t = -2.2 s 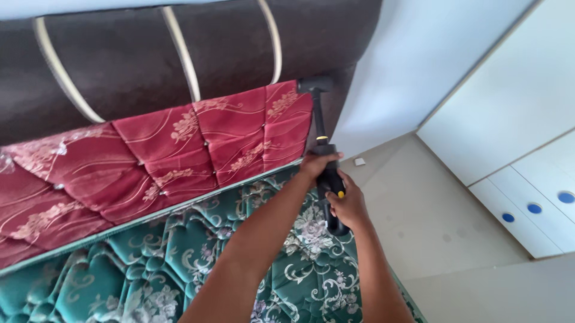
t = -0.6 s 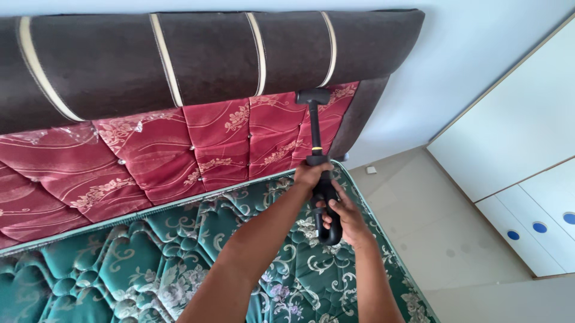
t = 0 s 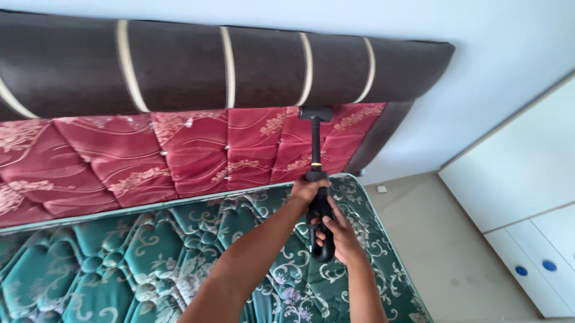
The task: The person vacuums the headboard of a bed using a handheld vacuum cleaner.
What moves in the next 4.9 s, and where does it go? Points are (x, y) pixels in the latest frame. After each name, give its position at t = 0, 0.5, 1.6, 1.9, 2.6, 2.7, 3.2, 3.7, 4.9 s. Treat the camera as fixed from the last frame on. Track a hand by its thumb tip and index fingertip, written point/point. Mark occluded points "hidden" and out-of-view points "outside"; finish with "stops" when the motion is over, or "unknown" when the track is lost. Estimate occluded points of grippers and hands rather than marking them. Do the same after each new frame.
black handheld vacuum cleaner: (317, 182) (296, 184) (237, 200) (215, 205) (146, 217) (135, 220) (88, 230) (44, 237) outside
left hand: (329, 183)/(317, 180) (308, 186)/(299, 183) (248, 199)/(243, 194) (227, 205)/(224, 201) (159, 216)/(158, 210) (148, 218)/(148, 212) (98, 231)/(102, 223) (55, 238)/(64, 227) outside
right hand: (325, 218)/(329, 197) (303, 221)/(307, 199) (241, 238)/(248, 213) (220, 245)/(228, 219) (144, 265)/(158, 234) (134, 269)/(148, 237) (90, 281)/(104, 247) (41, 292)/(63, 254) outside

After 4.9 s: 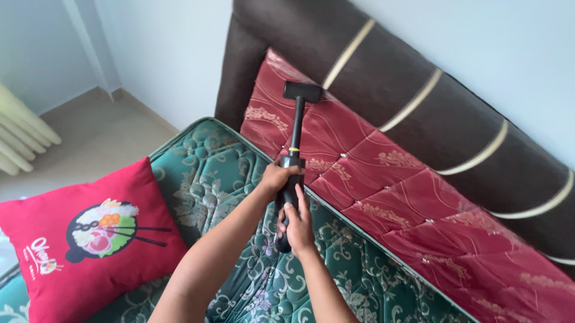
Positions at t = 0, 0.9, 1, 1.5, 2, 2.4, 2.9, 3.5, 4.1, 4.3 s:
black handheld vacuum cleaner: (293, 166) (268, 132) (267, 129) (271, 119) (271, 93) (260, 85) (255, 90) (249, 95) (243, 93) (249, 102)
left hand: (302, 171)/(294, 164) (277, 133)/(272, 132) (276, 129)/(271, 128) (278, 116)/(275, 119) (273, 82)/(286, 94) (259, 72)/(269, 88) (254, 76)/(262, 89) (256, 118)/(255, 117) (246, 112)/(251, 108) (251, 113)/(259, 122)
right hand: (286, 205)/(297, 185) (270, 166)/(277, 148) (269, 162)/(274, 143) (273, 150)/(278, 129) (273, 115)/(278, 95) (254, 101)/(256, 103) (247, 115)/(262, 90) (258, 126)/(264, 119) (278, 124)/(280, 128) (277, 118)/(270, 130)

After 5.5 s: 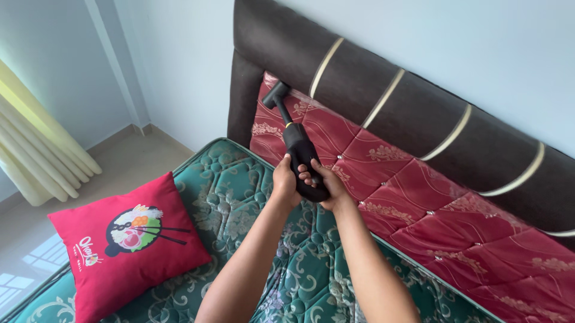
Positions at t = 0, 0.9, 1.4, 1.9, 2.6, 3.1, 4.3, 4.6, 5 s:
black handheld vacuum cleaner: (298, 144) (326, 161) (355, 181) (402, 211) (490, 269) (533, 298) (560, 309) (553, 309) (541, 304)
left hand: (286, 154)/(299, 167) (317, 176)/(326, 183) (345, 199)/(355, 205) (392, 231)/(404, 237) (484, 295)/(499, 305) outside outside outside outside
right hand: (315, 160)/(302, 169) (346, 182)/(333, 189) (375, 206)/(362, 210) (422, 240)/(405, 243) (514, 308)/(491, 312) outside outside outside outside

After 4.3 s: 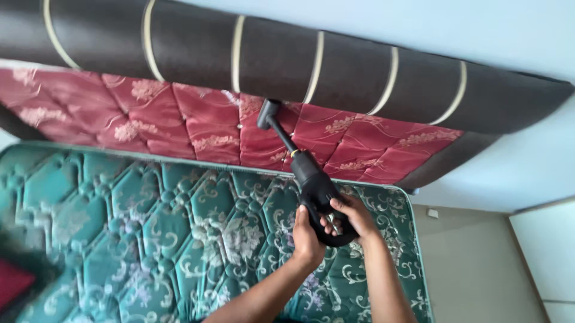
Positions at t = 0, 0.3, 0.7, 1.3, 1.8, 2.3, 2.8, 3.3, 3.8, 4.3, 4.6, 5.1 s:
black handheld vacuum cleaner: (308, 173) (305, 176) (302, 175) (329, 177) (367, 189) (417, 201) (455, 212) (474, 211) (486, 204) (497, 210) (475, 200) (429, 198)
left hand: (302, 208)/(315, 209) (298, 211)/(311, 212) (298, 203)/(310, 205) (322, 208)/(336, 211) (361, 216)/(373, 221) (407, 226)/(418, 231) (447, 235)/(455, 237) (480, 232)/(478, 239) (504, 223)/(494, 231) (507, 220)/(489, 224) (486, 223)/(469, 223) (433, 219)/(420, 214)
right hand: (332, 199)/(325, 205) (329, 204)/(323, 207) (329, 200)/(322, 206) (355, 207)/(347, 210) (393, 217)/(381, 222) (442, 233)/(428, 237) (479, 247)/(464, 252) (480, 250)/(482, 253) (493, 246)/(483, 231) (498, 245)/(483, 230) (480, 235)/(476, 218) (432, 219)/(407, 222)

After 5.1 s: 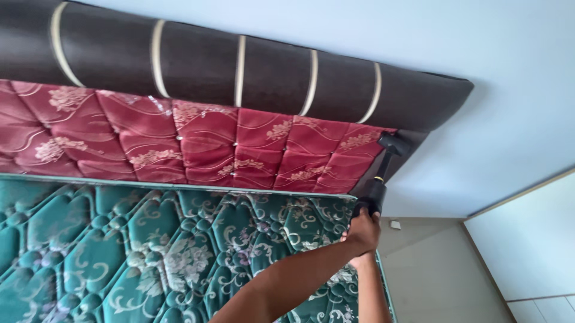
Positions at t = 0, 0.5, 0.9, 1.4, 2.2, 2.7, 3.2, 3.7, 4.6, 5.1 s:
black handheld vacuum cleaner: (374, 195) (336, 196) (299, 199) (267, 202) (179, 206) (128, 198) (110, 186) (58, 166) outside outside
left hand: (377, 214)/(366, 211) (341, 222)/(330, 220) (302, 226)/(294, 225) (269, 233)/(261, 230) (173, 238)/(178, 239) (124, 229)/(133, 232) (111, 218)/(121, 219) (66, 199)/(82, 199) (7, 188)/(24, 184) outside
right hand: (380, 216)/(357, 222) (346, 219)/(317, 228) (310, 222)/(284, 224) (280, 226)/(255, 232) (201, 227)/(191, 225) (162, 215)/(152, 234) (144, 200)/(149, 224) (85, 177)/(101, 200) outside/(23, 184) outside

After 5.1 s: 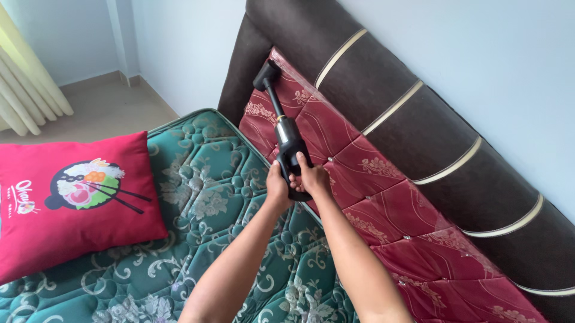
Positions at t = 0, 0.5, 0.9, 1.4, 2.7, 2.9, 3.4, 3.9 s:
black handheld vacuum cleaner: (288, 137) (289, 166) (308, 193) (340, 244) (365, 322) outside (357, 312) (367, 320)
left hand: (275, 161)/(288, 169) (272, 186)/(286, 197) (289, 215)/(303, 228) (314, 273)/(319, 267) outside outside outside outside
right hand: (300, 151)/(297, 176) (300, 184)/(292, 204) (318, 230)/(311, 229) (331, 292)/(337, 288) outside outside outside outside

